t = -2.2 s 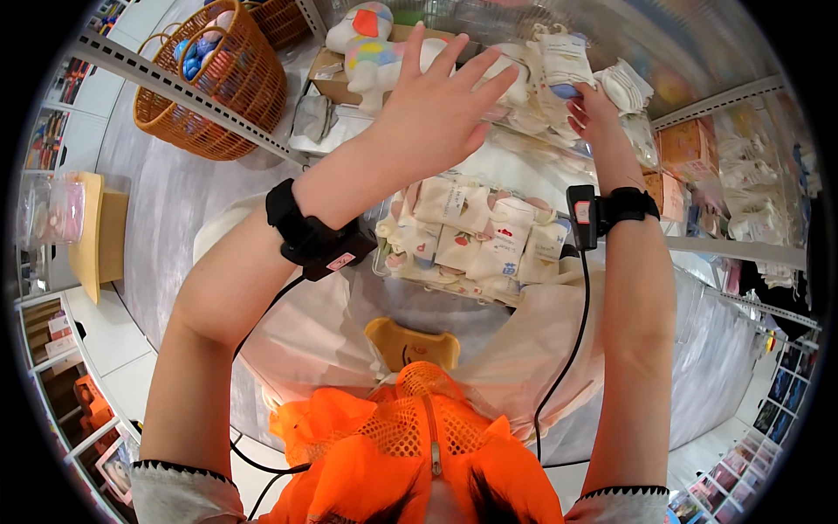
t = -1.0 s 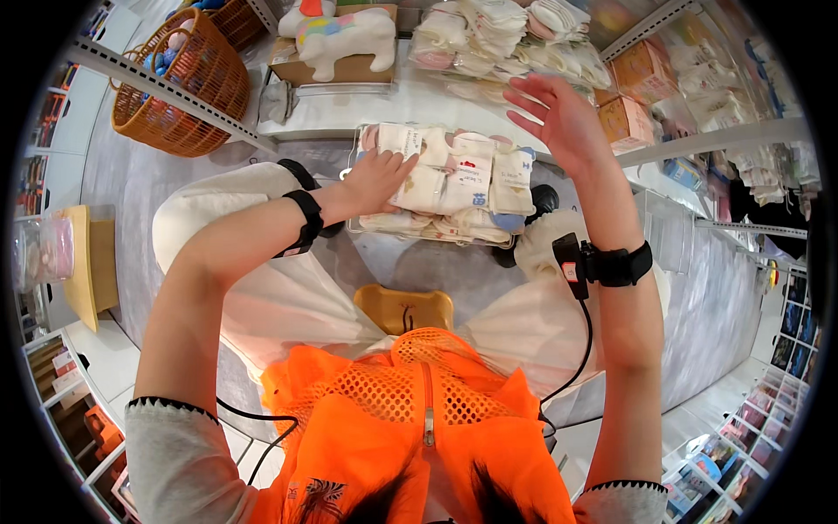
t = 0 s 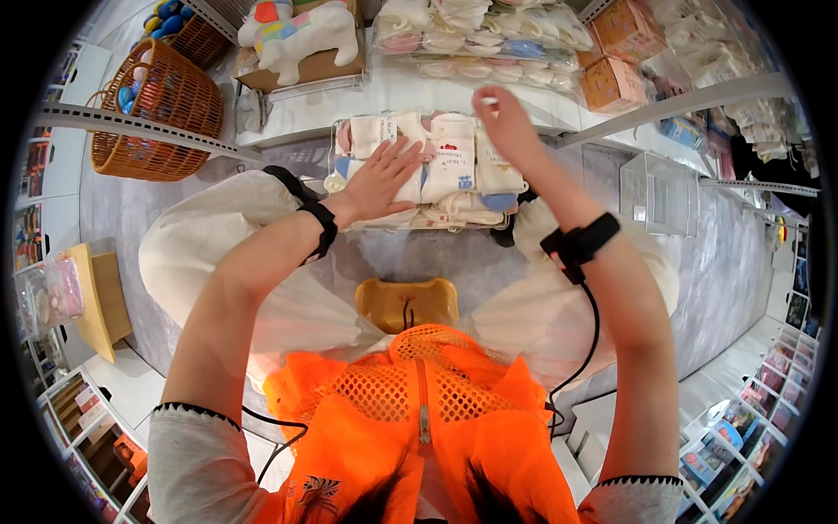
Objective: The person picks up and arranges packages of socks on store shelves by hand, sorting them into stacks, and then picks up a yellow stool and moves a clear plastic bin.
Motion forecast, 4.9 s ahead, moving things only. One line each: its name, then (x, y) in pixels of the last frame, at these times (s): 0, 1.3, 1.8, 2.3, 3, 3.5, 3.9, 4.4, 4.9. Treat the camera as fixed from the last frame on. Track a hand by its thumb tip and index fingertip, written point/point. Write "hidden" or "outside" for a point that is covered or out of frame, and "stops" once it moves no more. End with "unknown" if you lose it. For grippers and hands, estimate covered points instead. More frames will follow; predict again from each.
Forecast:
white sock pack with lettering and hook: outside outside outside outside outside (407, 26) (460, 130) (371, 163) (368, 178)
left hand: (408, 205)/(419, 157) (427, 176)/(429, 141) (355, 46)/(340, 4) (338, 11)/outside (392, 4)/outside (391, 8)/(400, 10) (331, 1)/(344, 2) (371, 113)/(364, 97) (370, 194)/(385, 129)
right hand: (476, 104)/(476, 97) (451, 157)/(464, 125) (527, 7)/(522, 9) outside outside (425, 33)/(425, 26) (467, 138)/(461, 132) (376, 172)/(378, 165) (393, 183)/(400, 135)

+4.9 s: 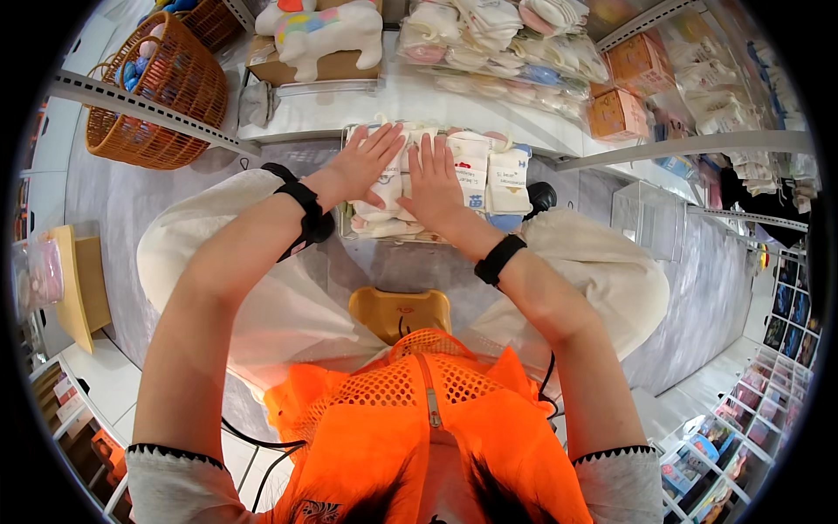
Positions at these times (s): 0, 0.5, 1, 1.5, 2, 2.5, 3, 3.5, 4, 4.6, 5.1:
white sock pack with colored stripes: (557, 12) (557, 12) (557, 12) (557, 12) (564, 8) outside (494, 51) (439, 143) (423, 171) (427, 166) (427, 166)
left hand: (379, 203)/(402, 139) (381, 210)/(400, 139) (381, 205)/(402, 131) (385, 126)/(405, 56) (370, 126)/(393, 69) (396, 100)/(406, 47) (472, 83)/(461, 63) (389, 167)/(400, 132) (361, 203)/(386, 172) (361, 208)/(386, 178) (382, 185)/(393, 153)
right hand: (403, 195)/(416, 147) (405, 209)/(415, 161) (422, 151)/(430, 117) (561, 34)/(585, 10) (560, 17)/(566, 10) outside (548, 18)/(524, 34) (452, 137)/(453, 134) (431, 175)/(447, 169) (406, 201)/(407, 155) (410, 128)/(408, 104)

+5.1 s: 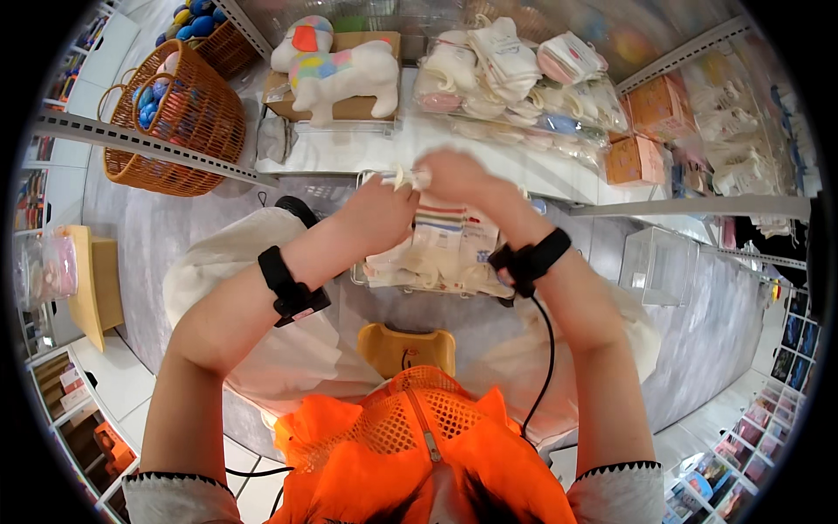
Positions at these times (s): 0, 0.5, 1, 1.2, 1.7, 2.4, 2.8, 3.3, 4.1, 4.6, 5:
white sock pack with lettering and blue print: (504, 54) (499, 45) (504, 33) (500, 162) (500, 213) (489, 211) (487, 207) (497, 207) stops
white sock pack with pink heel and cuff: (571, 58) (571, 58) (571, 58) (571, 58) (571, 58) (571, 58) (571, 58) (571, 58) (638, 61) (557, 176) (518, 247)
left hand: (394, 240)/(407, 208) (383, 233)/(394, 200) (383, 235)/(392, 204) (391, 239)/(402, 210) (437, 248)/(472, 218) (430, 277)/(456, 243) (426, 277)/(455, 247) (436, 217)/(455, 178) (453, 203)/(468, 162) (518, 168)/(519, 148) (483, 242)/(484, 236)
right hand: (425, 181)/(424, 154) (497, 70)/(524, 48) (532, 71)/(526, 50) (541, 183)/(526, 152) (494, 226)/(491, 191) (476, 238)/(476, 196) (477, 231)/(473, 191) (500, 145)/(509, 122) (666, 83)/(664, 68) (619, 193)/(595, 174) (539, 244)/(536, 229)

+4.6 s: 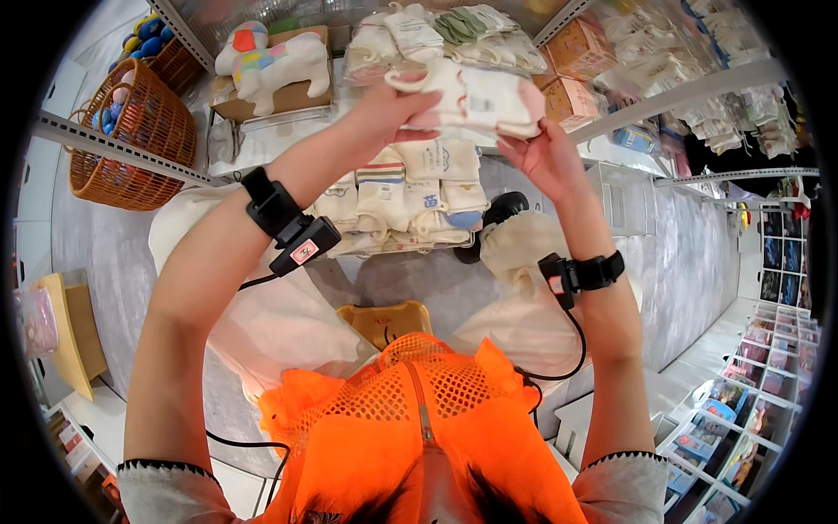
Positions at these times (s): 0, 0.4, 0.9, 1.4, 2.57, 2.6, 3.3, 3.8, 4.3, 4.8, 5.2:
white sock pack with pink heel and cuff: (474, 100) (461, 187) (455, 135) (432, 188) (446, 206) (444, 206) (440, 201) stops
white sock pack with lettering and hook: (414, 31) (414, 31) (414, 31) (414, 31) (414, 31) (414, 31) (414, 31) (413, 35) outside (355, 147) (355, 136)
left hand: (434, 95)/(436, 85) (425, 186)/(427, 184) (441, 130)/(447, 135) (440, 180)/(432, 166) (400, 223)/(423, 209) (400, 223)/(422, 209) (385, 121)/(393, 100) (303, 86)/(293, 79) (337, 13)/(332, 1) (341, 146)/(346, 140) (343, 156)/(349, 142)
right hand: (540, 109)/(515, 99) (482, 185)/(478, 175) (480, 163)/(468, 150) (461, 178)/(459, 172) (454, 221)/(442, 191) (453, 221)/(441, 192) (452, 75)/(453, 66) (416, 49)/(441, 52) outside (521, 33)/(499, 35) (498, 41)/(476, 40)

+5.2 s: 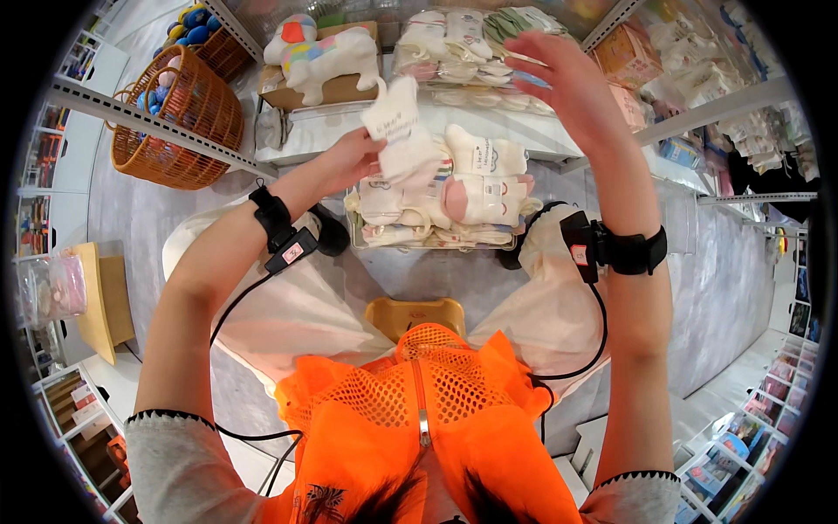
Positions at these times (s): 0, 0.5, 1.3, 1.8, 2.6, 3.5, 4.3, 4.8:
white sock pack with lettering and hook: (401, 130) (440, 106) (474, 158) (482, 162) (489, 158) stops
green and cream checked sock pack: (520, 22) (520, 22) (520, 22) (520, 22) (520, 22) (520, 3) (467, 73) (404, 146)
green and cream checked sock pack: hidden hidden hidden hidden hidden (516, 21) (401, 86) (289, 64)
left hand: (388, 149)/(394, 136) (380, 98)/(392, 90) (444, 168)/(449, 142) (435, 206)/(460, 186) (385, 86)/(398, 67) (411, 72)/(418, 51) (423, 76)/(430, 66) (263, 44)/(306, 30)
right hand: (541, 39)/(520, 37) (485, 114)/(481, 90) (507, 164)/(514, 140) (468, 203)/(479, 153) (545, 31)/(544, 40) (530, 0)/(523, 3) (487, 81)/(473, 70) (408, 146)/(404, 141)

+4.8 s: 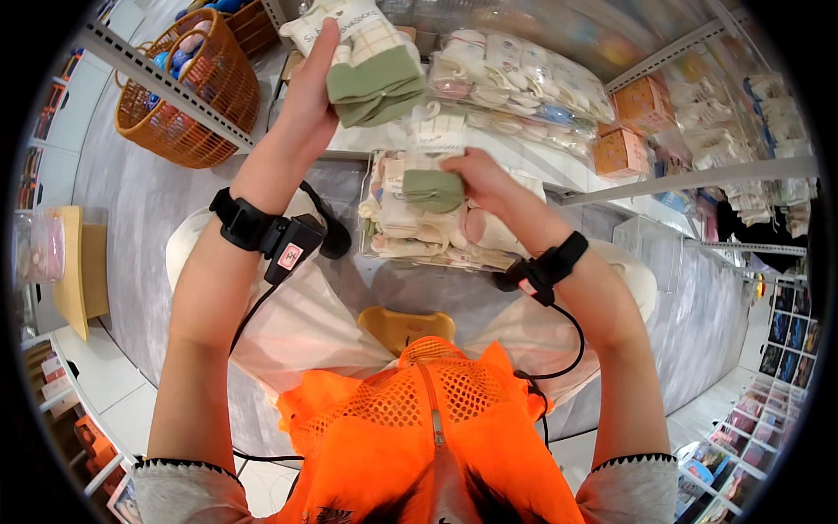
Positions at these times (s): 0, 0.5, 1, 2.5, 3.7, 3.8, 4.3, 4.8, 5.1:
green and cream checked sock pack: (359, 59) (328, 68) (349, 68) (443, 216) (454, 221) stops
left hand: (336, 29)/(378, 27) (305, 37)/(341, 32) (321, 38)/(347, 38) (429, 207)/(445, 180) (437, 225)/(467, 179) (436, 227)/(465, 179) (435, 237)/(461, 188) (437, 217)/(467, 178) (424, 241)/(449, 200)
right hand: (442, 164)/(436, 158) (444, 167)/(434, 160) (446, 167)/(439, 153) (472, 225)/(475, 197) (473, 210)/(475, 179) (471, 211)/(473, 180) (467, 216)/(469, 184) (499, 179)/(498, 159) (572, 135)/(548, 127)

